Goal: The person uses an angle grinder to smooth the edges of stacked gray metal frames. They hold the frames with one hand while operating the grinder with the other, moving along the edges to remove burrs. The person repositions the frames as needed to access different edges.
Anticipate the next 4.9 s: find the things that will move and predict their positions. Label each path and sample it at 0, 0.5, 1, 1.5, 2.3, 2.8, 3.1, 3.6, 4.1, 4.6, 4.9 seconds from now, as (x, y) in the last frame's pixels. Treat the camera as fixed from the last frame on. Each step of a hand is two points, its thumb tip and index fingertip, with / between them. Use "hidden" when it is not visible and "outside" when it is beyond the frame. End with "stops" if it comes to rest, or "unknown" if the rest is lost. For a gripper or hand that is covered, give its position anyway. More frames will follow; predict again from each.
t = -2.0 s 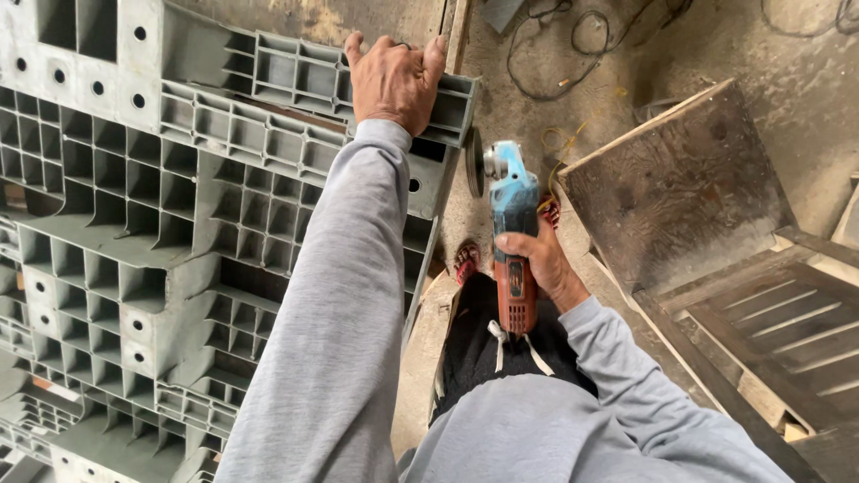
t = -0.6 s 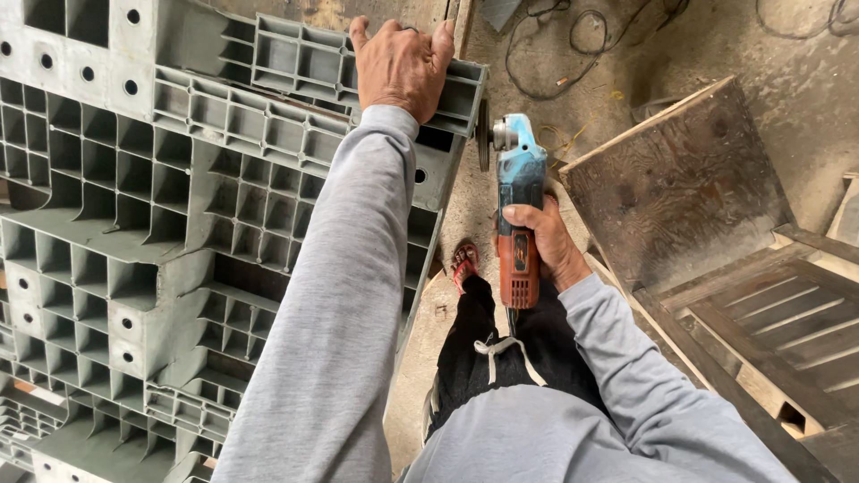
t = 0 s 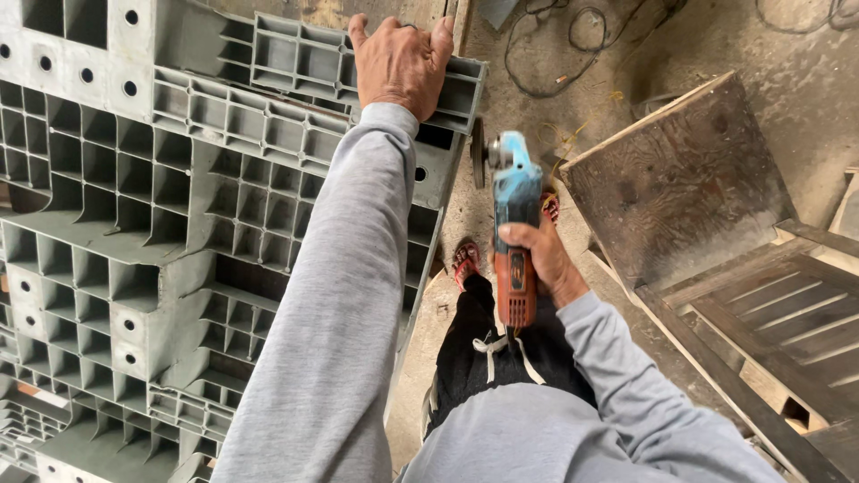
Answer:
blue and orange angle grinder: (515, 219) (509, 214) (515, 220) (509, 205) (511, 196) (510, 202) stops
right hand: (503, 232)/(502, 219) (493, 227)/(494, 214) (497, 229)/(502, 213) (492, 220)/(498, 203) (495, 214)/(499, 194) (492, 217)/(498, 200) (493, 218)/(497, 202) stops

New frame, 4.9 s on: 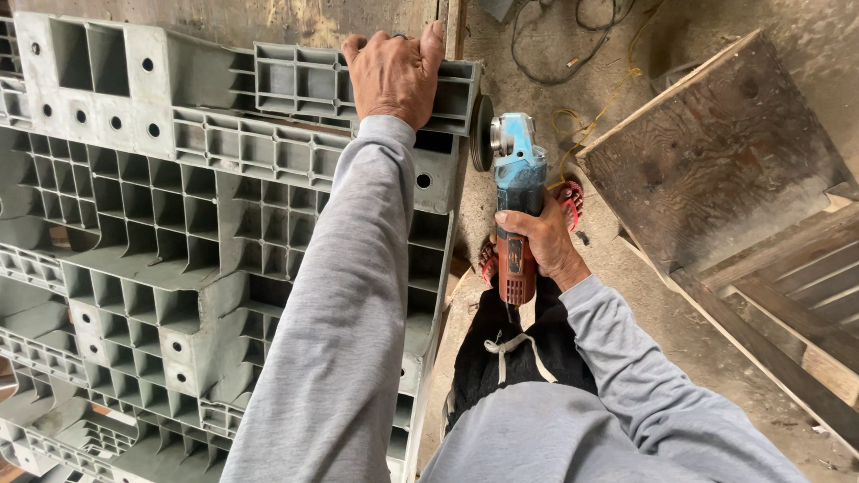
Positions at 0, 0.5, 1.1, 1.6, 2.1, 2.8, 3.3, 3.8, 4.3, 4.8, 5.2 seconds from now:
blue and orange angle grinder: (518, 200) (517, 204) (515, 208) (517, 211) (519, 210) (524, 175) (526, 177) (530, 168) stops
right hand: (502, 218)/(505, 202) (503, 219)/(505, 205) (503, 220)/(502, 207) (501, 227)/(506, 204) (504, 227)/(507, 209) (510, 192)/(514, 176) (511, 191)/(515, 183) (513, 179)/(518, 168) (515, 180)/(514, 170) (512, 170)/(518, 159) (511, 178)/(516, 167)

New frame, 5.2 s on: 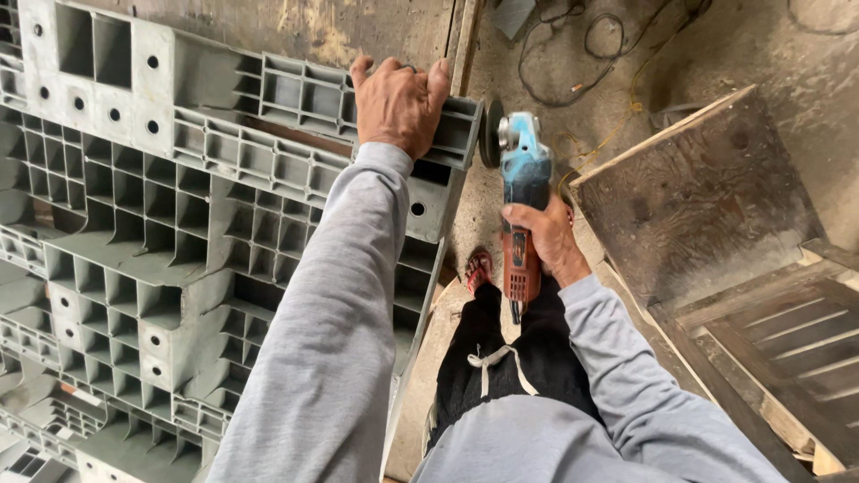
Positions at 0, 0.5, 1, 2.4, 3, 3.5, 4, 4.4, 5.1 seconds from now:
blue and orange angle grinder: (523, 197) (522, 212) (520, 214) (520, 226) (523, 226) (593, 245) (649, 210) (653, 247) (627, 237)
small gray ribbed frame piece: (370, 110) (369, 107) (371, 112) (371, 109) (373, 107) (355, 122) (343, 111) (411, 91) (451, 84)
left hand: (443, 60)/(425, 111) (442, 58)/(423, 108) (444, 60)/(423, 111) (444, 57)/(429, 102) (447, 53)/(428, 99) (436, 79)/(381, 25) (409, 60)/(405, 49) (462, 67)/(458, 63) (507, 69)/(505, 68)
right hand: (507, 212)/(512, 198) (504, 229)/(507, 217) (504, 230)/(510, 215) (502, 247)/(509, 226) (504, 242)/(509, 226) (585, 260)/(581, 239) (643, 241)/(622, 213) (661, 249)/(644, 223) (631, 220)/(611, 216)

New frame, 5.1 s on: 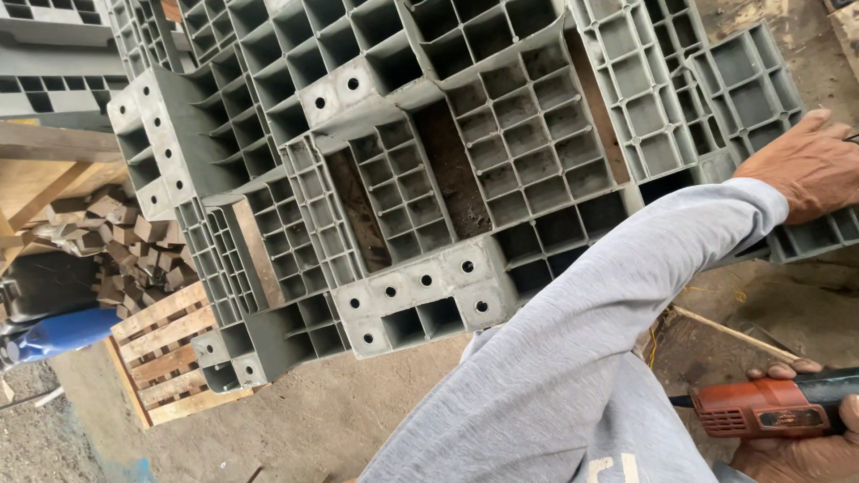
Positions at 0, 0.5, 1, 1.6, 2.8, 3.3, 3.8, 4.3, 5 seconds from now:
blue and orange angle grinder: (819, 402) (854, 404) (831, 391) (818, 389) (791, 363) (796, 357) (788, 355) stops
small gray ribbed frame piece: (781, 145) (790, 132) (777, 128) (772, 124) (755, 121) (760, 124) stops
left hand: outside/(851, 181) outside (752, 237)/outside (771, 192)/(833, 169) (791, 174)/(855, 136) (805, 182)/outside (800, 176)/outside (802, 181)/outside (805, 182)/outside
right hand: (847, 397)/(814, 374) outside/(846, 383) (810, 394)/(797, 365) (797, 393)/(790, 363) (796, 379)/(759, 337) (802, 374)/(760, 336) (792, 368)/(761, 328) (792, 365)/(755, 331) (790, 363)/(752, 332)

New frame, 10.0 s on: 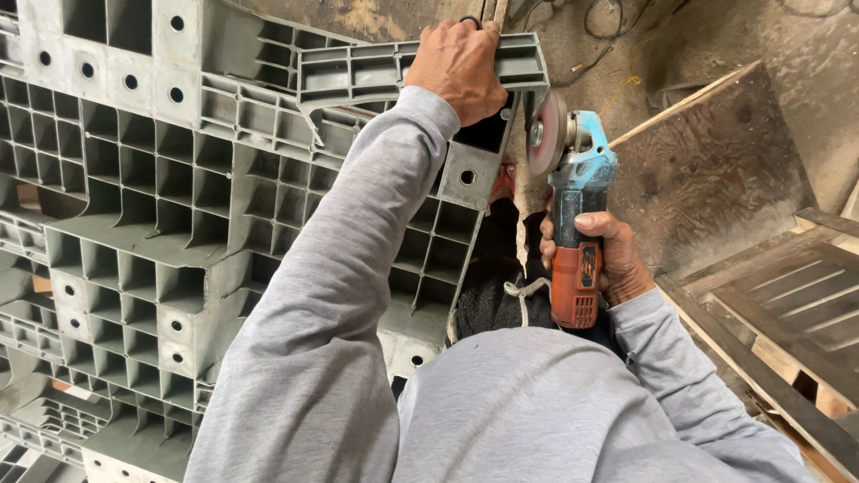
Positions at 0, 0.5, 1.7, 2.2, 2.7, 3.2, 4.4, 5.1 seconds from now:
blue and orange angle grinder: (578, 209) (580, 209) (573, 211) (572, 213) (568, 214) (573, 216) (558, 205) (559, 207)
left hand: (483, 80)/(483, 33) (477, 85)/(483, 31) (477, 82)/(484, 40) (478, 81)/(486, 39) (477, 81)/(484, 43) (468, 91)/(491, 40) (464, 109)/(489, 47) (471, 113)/(493, 48)
right hand: (582, 220)/(551, 207) (584, 220)/(552, 206) (577, 221)/(551, 211) (575, 222)/(548, 215) (572, 224)/(542, 216) (567, 226)/(551, 218) (552, 223)/(544, 201) (547, 223)/(542, 200)

